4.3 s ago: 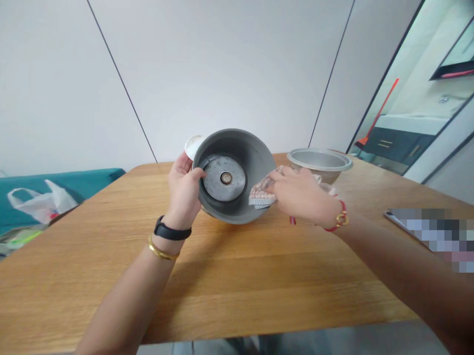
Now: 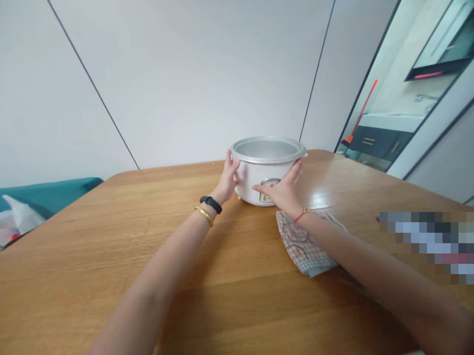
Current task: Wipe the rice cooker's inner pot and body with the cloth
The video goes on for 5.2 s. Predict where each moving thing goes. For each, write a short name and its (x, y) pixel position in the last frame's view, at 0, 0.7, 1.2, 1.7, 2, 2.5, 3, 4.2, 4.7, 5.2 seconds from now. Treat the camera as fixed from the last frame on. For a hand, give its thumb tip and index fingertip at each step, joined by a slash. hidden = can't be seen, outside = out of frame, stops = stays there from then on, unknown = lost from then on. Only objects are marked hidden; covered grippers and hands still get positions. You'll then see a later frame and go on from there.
white rice cooker body: (267, 178) (293, 161) (298, 161) stops
metal inner pot: (268, 151) (297, 139) (301, 137) stops
patterned cloth: (308, 246) (308, 246) (308, 246) (317, 218) (325, 199) (319, 199) stops
left hand: (240, 159)/(228, 150) (204, 221)/(200, 204) (169, 226)/(170, 222) (172, 230)/(174, 228) (178, 237)/(182, 235) (175, 234)/(177, 233) (178, 240)/(176, 224) stops
right hand: (254, 186)/(301, 159) (283, 162)/(305, 146) (294, 164)/(310, 143) (302, 208)/(305, 214) (297, 201)/(296, 198) (272, 218)/(269, 209) (270, 227)/(267, 203) (268, 228)/(263, 218) stops

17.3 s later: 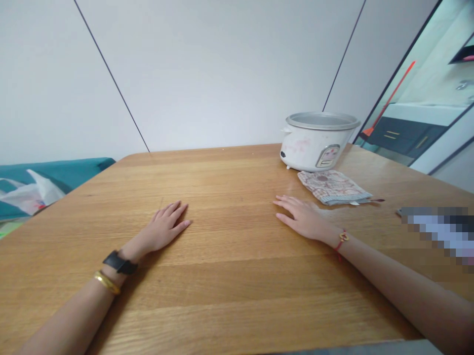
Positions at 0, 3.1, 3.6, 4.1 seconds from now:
white rice cooker body: (316, 148) (195, 164) (171, 164) (145, 165)
metal inner pot: (322, 121) (192, 134) (164, 136) (137, 138)
left hand: (189, 221)/(186, 206) (163, 132)/(170, 134) unknown
right hand: (278, 215)/(273, 203) (211, 140)/(224, 142) unknown

